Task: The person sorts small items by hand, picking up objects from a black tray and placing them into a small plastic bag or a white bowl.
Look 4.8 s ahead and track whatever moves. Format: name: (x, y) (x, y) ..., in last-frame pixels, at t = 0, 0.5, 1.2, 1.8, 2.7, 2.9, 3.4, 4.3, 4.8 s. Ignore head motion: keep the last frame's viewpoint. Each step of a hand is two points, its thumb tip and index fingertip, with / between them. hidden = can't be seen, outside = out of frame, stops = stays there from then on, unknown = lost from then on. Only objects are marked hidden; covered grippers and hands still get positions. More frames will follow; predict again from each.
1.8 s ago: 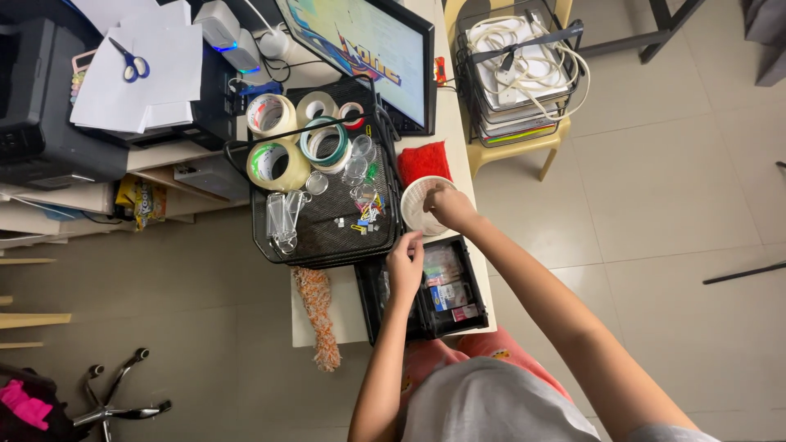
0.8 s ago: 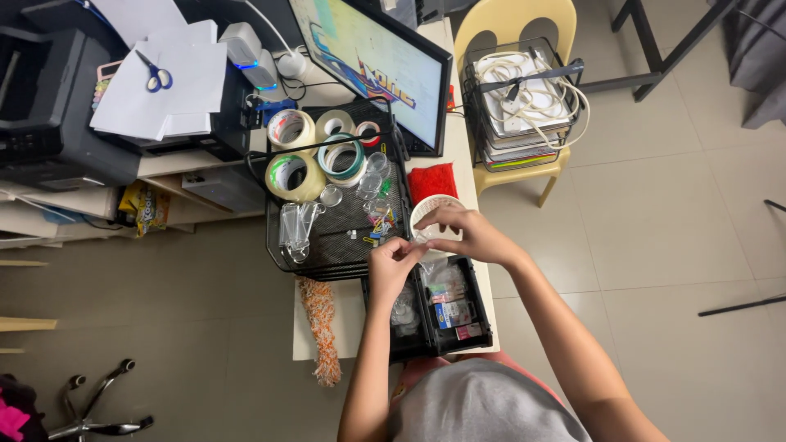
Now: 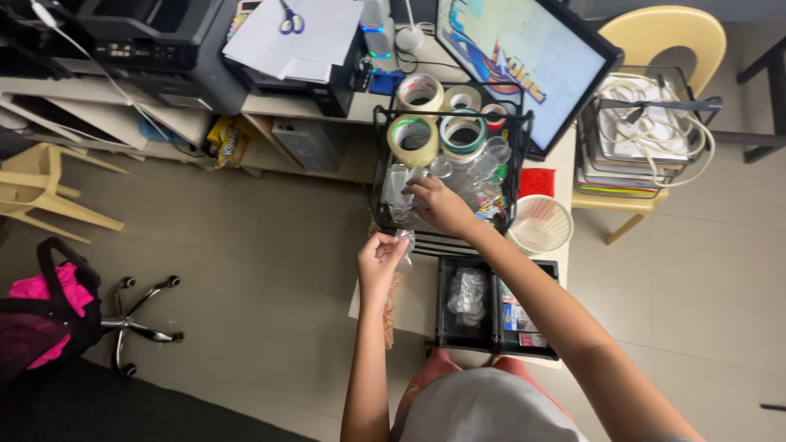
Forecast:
small clear plastic bag: (404, 243) (386, 240) (398, 224) (400, 224) (407, 227) (407, 229) (402, 220) (401, 218) (409, 231)
clear rectangular keychain: (410, 188) (402, 182) (409, 183) (411, 188) (411, 218) (410, 221) (405, 217) (402, 219) (409, 232)
left hand: (404, 242)/(399, 245) (384, 231)/(382, 231) (395, 216)/(393, 217) (398, 213)/(403, 208) (407, 216)/(412, 210) (404, 215)/(409, 208) (415, 222)/(400, 202) (410, 220)/(401, 196) (406, 211)/(408, 205)
right hand: (419, 210)/(406, 195) (406, 203)/(393, 187) (427, 167)/(420, 159) (423, 176)/(415, 169) (417, 201)/(419, 195) (417, 202)/(418, 196) (415, 205)/(418, 197) (412, 216)/(412, 203) (419, 216)/(421, 203)

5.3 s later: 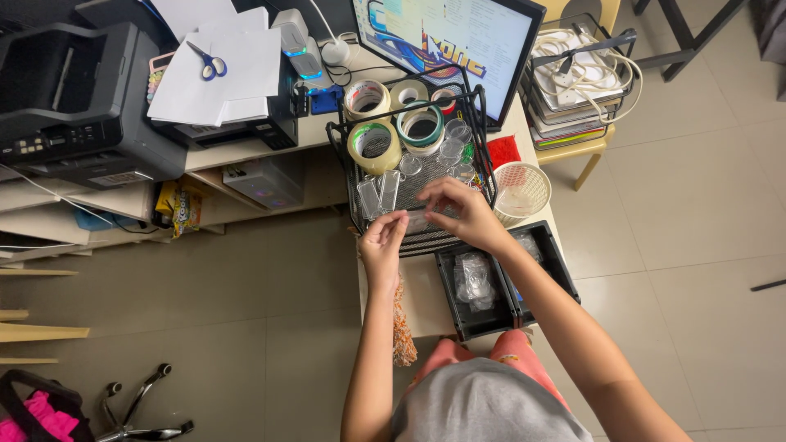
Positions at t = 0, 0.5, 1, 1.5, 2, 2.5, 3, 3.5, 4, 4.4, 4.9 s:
small clear plastic bag: (416, 223) (434, 241) (469, 269) (482, 268) hidden hidden hidden hidden hidden hidden hidden
clear rectangular keychain: (416, 225) (434, 242) (470, 270) hidden hidden hidden hidden hidden hidden hidden hidden
small clear plastic bag: hidden hidden hidden hidden hidden (526, 187) (505, 185) (446, 211) (403, 225) (389, 233) (390, 229)
left hand: (404, 220)/(402, 213) (430, 240)/(425, 232) (463, 271)/(457, 266) (468, 258)/(470, 255) (511, 220)/(511, 216) (536, 189)/(528, 181) (506, 197)/(501, 195) (465, 221)/(433, 196) (418, 233)/(394, 213) (374, 221)/(381, 206) (380, 219)/(385, 202)
right hand: (426, 219)/(421, 200) (441, 239)/(441, 223) (482, 273)/(482, 260) (505, 226)/(502, 221) (501, 193)/(495, 193) (536, 185)/(533, 185) (514, 188)/(519, 184) (446, 209)/(450, 205) (410, 212)/(415, 210) (414, 182)/(407, 157) (405, 174)/(399, 153)

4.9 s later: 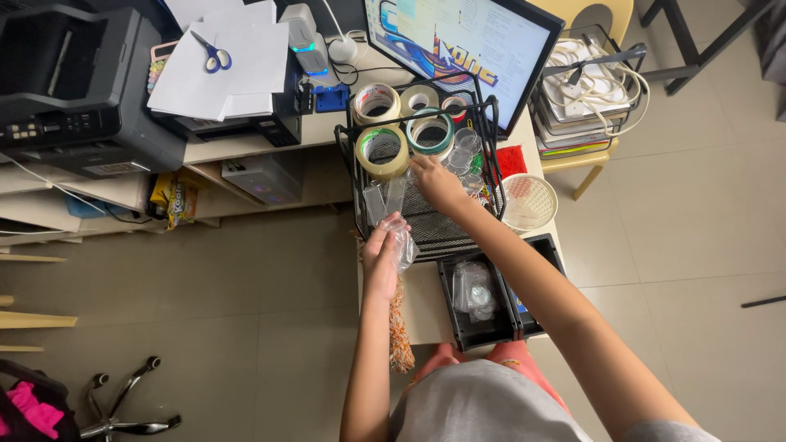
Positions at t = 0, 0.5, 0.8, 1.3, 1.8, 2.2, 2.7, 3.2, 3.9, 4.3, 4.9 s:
small clear plastic bag: (400, 242) (402, 245) (405, 246) (409, 245) (410, 238) (414, 235) (420, 232) (432, 241) (473, 282) (482, 279) hidden
clear round keychain: (422, 180) (423, 187) (425, 189) (410, 217) (412, 228) (416, 230) (421, 236) (433, 245) (476, 285) hidden hidden
left hand: (392, 232)/(397, 214) (396, 233)/(401, 215) (396, 232)/(404, 215) (401, 232)/(416, 221) (395, 224)/(418, 220) (395, 218)/(420, 215) (411, 221)/(420, 213) (426, 232)/(427, 228) (464, 271)/(467, 267) (474, 263)/(472, 255) (518, 229)/(520, 223)
right hand: (416, 184)/(412, 162) (427, 202)/(421, 176) (422, 195)/(421, 182) (415, 218)/(409, 204) (419, 222)/(409, 213) (420, 233)/(411, 215) (431, 224)/(429, 215) (442, 226)/(442, 212) (486, 272)/(482, 253) (526, 213)/(523, 208) (518, 188)/(516, 183)

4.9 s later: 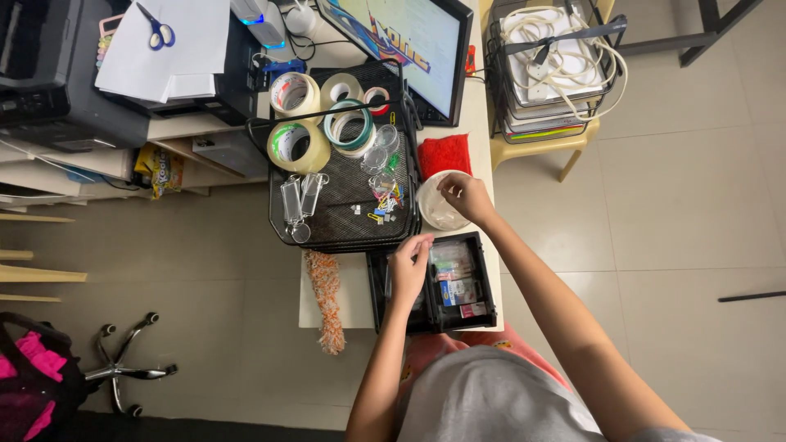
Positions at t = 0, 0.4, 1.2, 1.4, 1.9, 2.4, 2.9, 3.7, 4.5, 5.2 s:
small clear plastic bag: (442, 204) (445, 206) (368, 233) (349, 228) (335, 226) (322, 224) (306, 226) (317, 224) (316, 227) (324, 226)
clear round keychain: (375, 161) (375, 161) (375, 161) (375, 161) (375, 161) (375, 161) (375, 172) (376, 174) (352, 199) (349, 210)
left hand: (426, 242)/(430, 234) (437, 210)/(435, 201) (348, 229)/(340, 227) (349, 233)/(346, 229) (328, 229)/(323, 215) (332, 236)/(302, 207) (324, 232)/(301, 208) (333, 231)/(313, 205) (333, 234)/(310, 207) (337, 236)/(307, 206)
right hand: (444, 193)/(441, 188) (461, 209)/(458, 188) (384, 231)/(387, 224) (358, 234)/(368, 227) (338, 218)/(352, 215) (334, 219)/(340, 214) (356, 184)/(361, 178) (358, 193)/(358, 176) (347, 211)/(331, 189) (334, 213)/(344, 201)

